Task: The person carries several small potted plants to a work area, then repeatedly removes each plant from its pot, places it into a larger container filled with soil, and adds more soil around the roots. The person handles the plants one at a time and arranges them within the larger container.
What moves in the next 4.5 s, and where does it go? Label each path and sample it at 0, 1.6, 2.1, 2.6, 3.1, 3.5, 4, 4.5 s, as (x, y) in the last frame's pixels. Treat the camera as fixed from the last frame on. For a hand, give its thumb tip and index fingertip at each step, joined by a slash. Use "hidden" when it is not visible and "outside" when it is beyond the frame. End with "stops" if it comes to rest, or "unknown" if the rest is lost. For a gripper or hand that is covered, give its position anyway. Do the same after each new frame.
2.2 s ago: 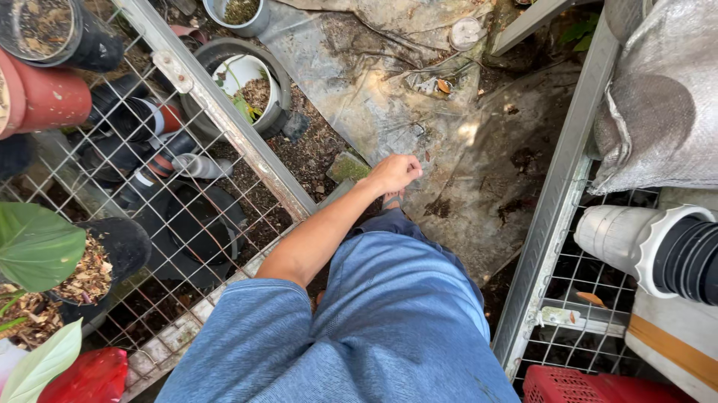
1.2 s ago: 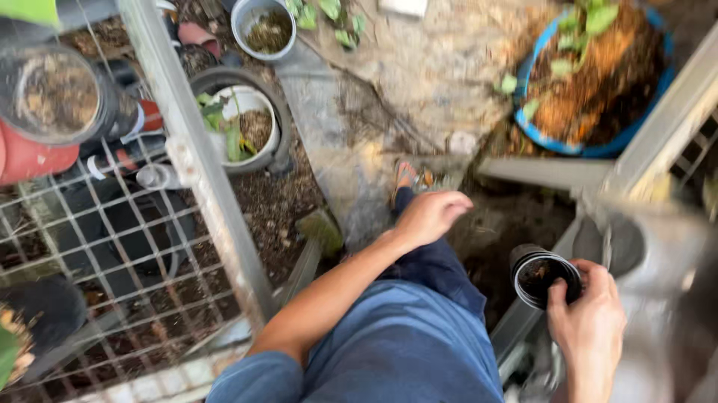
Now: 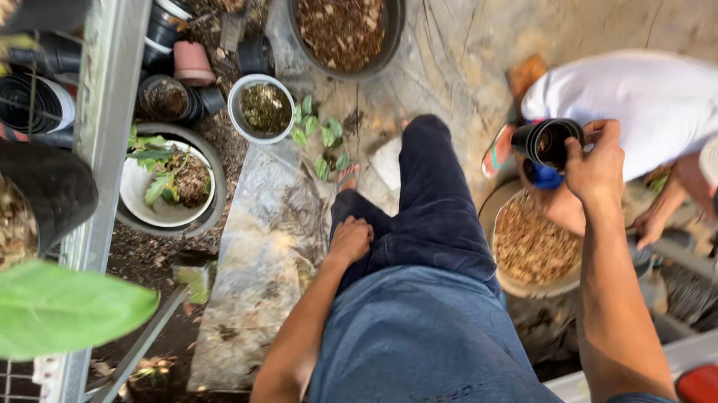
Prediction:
stack of small black plastic pots: (547, 142) outside stops
small potted plant with variegated leaves: hidden (331, 171) (331, 171) (331, 176) (309, 193) (295, 143) (309, 53) (328, 30)
single-leaf plant cutting: hidden (347, 173) (347, 173) (345, 176) (319, 199) (309, 140) (337, 28) (354, 3)
left hand: (368, 240)/(369, 239) (315, 217)/(313, 217) (340, 185)/(322, 192) (340, 176)/(329, 179) (323, 189)/(310, 199) (311, 144)/(290, 143) (338, 65)/(297, 59) (350, 45)/(323, 28)

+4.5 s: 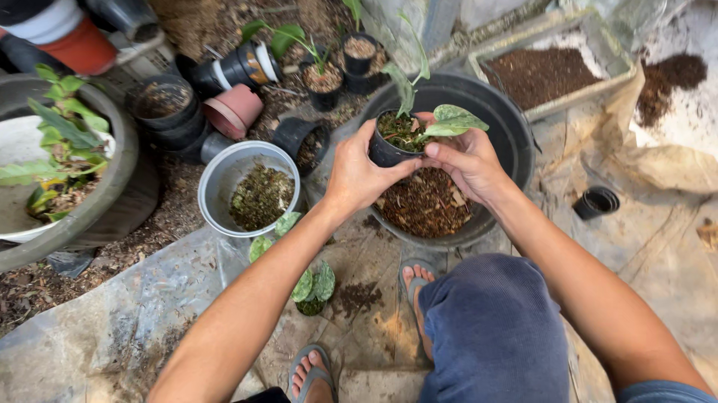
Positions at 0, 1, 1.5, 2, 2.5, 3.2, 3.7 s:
small potted plant with variegated leaves: (398, 139) (412, 202) (412, 195) (410, 186) (401, 184) (388, 183) (382, 185)
single-leaf plant cutting: (454, 121) (457, 178) (448, 177) (450, 159) (429, 161) (427, 163) (416, 169)
left hand: (417, 165)/(392, 125) (422, 230)/(408, 193) (417, 220)/(410, 169) (412, 182)/(397, 163) (403, 184)/(390, 165) (386, 184)/(371, 167) (382, 185)/(366, 170)
right hand: (430, 147)/(424, 117) (434, 201)/(429, 198) (425, 205)/(431, 193) (427, 195)/(434, 179) (412, 200)/(419, 184) (407, 195)/(420, 190) (400, 201)/(407, 186)

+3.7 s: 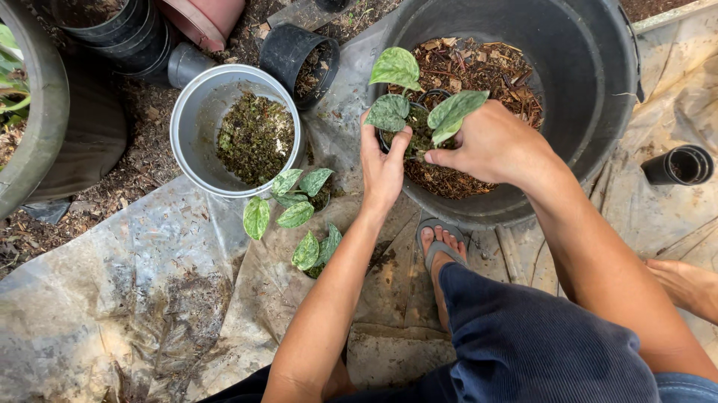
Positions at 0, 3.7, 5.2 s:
small black plastic pot: (435, 103) (435, 103) (431, 122)
small potted plant with variegated leaves: (407, 132) (174, 203) (174, 203)
single-leaf plant cutting: (455, 113) (559, 103) (443, 98)
left hand: (407, 130)/(386, 107) (137, 254)/(137, 254) (427, 128)/(425, 109)
right hand: (430, 159)/(441, 135) (515, 142)/(528, 133) (433, 129)/(438, 113)

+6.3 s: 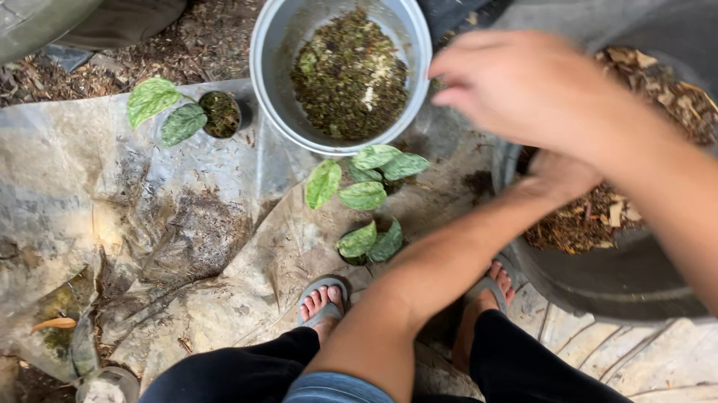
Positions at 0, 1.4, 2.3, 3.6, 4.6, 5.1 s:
small black plastic pot: hidden (541, 147) (547, 154) (545, 161) (558, 159) (566, 158)
single-leaf plant cutting: hidden (566, 126) (586, 128) (583, 137) (655, 149) (606, 146)
left hand: (607, 152)/(616, 132) (544, 146)/(549, 128) (561, 149)/(568, 130) (550, 131)/(543, 125) (634, 201)/(638, 158) (562, 174)/(572, 135)
right hand: (462, 103)/(454, 79) (595, 145)/(622, 125) (574, 148)/(577, 132) (667, 121)/(667, 119) (381, 127)/(383, 126) (332, 101)/(324, 99)

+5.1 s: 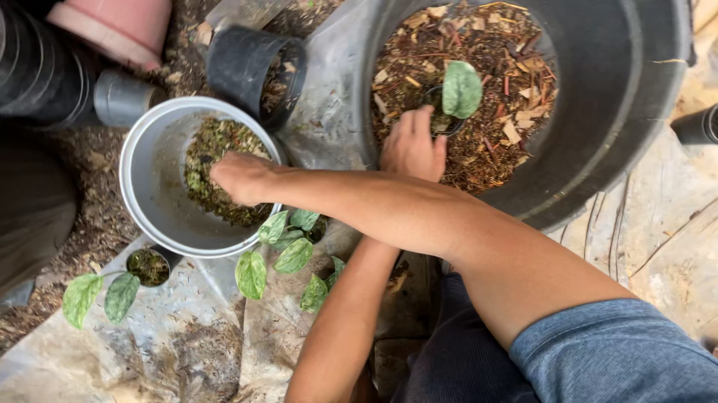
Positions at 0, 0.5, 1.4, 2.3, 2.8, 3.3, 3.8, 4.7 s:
small black plastic pot: (444, 114) (439, 114) (429, 113) (441, 115) (440, 119) (437, 121) stops
single-leaf plant cutting: (461, 90) (449, 87) (427, 82) (439, 85) (439, 87) (439, 88) (440, 90) (449, 89)
left hand: (446, 131)/(431, 98) (444, 127)/(421, 82) (438, 101)/(420, 69) (454, 98)/(440, 78) (450, 106)/(438, 76) (440, 99)/(440, 81) (422, 100)/(415, 96) (423, 84)/(415, 81)
right hand: (238, 191)/(232, 193) (457, 120)/(452, 91) (439, 125)/(448, 108) (470, 116)/(469, 107) (453, 127)/(453, 114) (448, 119)/(436, 110) (418, 130)/(456, 94) (451, 95)/(443, 82)

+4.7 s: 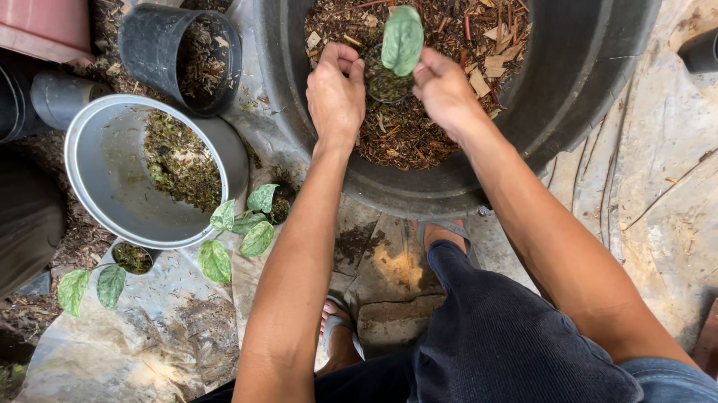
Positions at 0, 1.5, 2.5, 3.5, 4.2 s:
small black plastic pot: (388, 77) (370, 92) (424, 84) (389, 93) (418, 102)
single-leaf plant cutting: (402, 40) (366, 31) (461, 30) (438, 58) (471, 84)
left hand: (365, 41)/(358, 38) (330, 75)/(338, 66) (399, 63)/(399, 27) (369, 112)/(357, 57) (413, 151)/(369, 59)
right hand: (408, 47)/(401, 30) (405, 58)/(395, 34) (425, 43)/(403, 51) (410, 115)/(387, 76) (411, 155)/(423, 87)

